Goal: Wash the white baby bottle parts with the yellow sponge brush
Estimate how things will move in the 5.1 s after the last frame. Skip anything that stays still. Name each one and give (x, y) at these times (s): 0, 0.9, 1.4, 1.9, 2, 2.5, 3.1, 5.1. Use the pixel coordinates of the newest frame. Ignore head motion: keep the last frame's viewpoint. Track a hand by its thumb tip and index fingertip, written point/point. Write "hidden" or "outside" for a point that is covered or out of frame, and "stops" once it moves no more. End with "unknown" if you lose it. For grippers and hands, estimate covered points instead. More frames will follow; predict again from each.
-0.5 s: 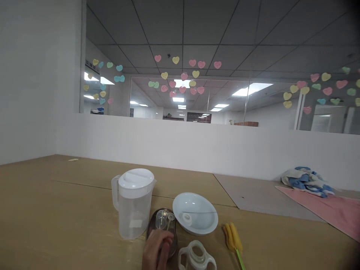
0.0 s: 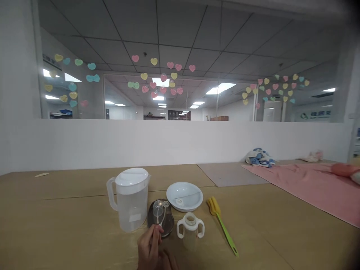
white bottle screw ring: (179, 202) (178, 199) (177, 197) (176, 201) (173, 202) (181, 205) (170, 205) (169, 201)
left hand: (157, 227)/(163, 235) (182, 205)/(180, 205) (177, 197)/(179, 197) (174, 206)/(176, 203) (172, 207)/(174, 204) (178, 211)/(180, 207) (170, 208)/(171, 206) (170, 210)/(170, 205)

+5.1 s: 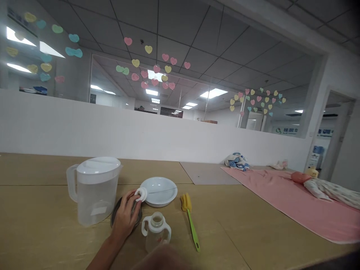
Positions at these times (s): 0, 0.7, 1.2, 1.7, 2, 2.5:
white bottle screw ring: (141, 194) (142, 195) (140, 195) (134, 191) (138, 194) (133, 206)
yellow sponge brush with green handle: (190, 216) (190, 216) (185, 180) (161, 200) (166, 195) (173, 190)
left hand: (140, 203)/(141, 198) (139, 202)/(142, 197) (136, 199)/(140, 196) (132, 198)/(134, 195) (135, 201)/(134, 195) (134, 207)/(135, 199)

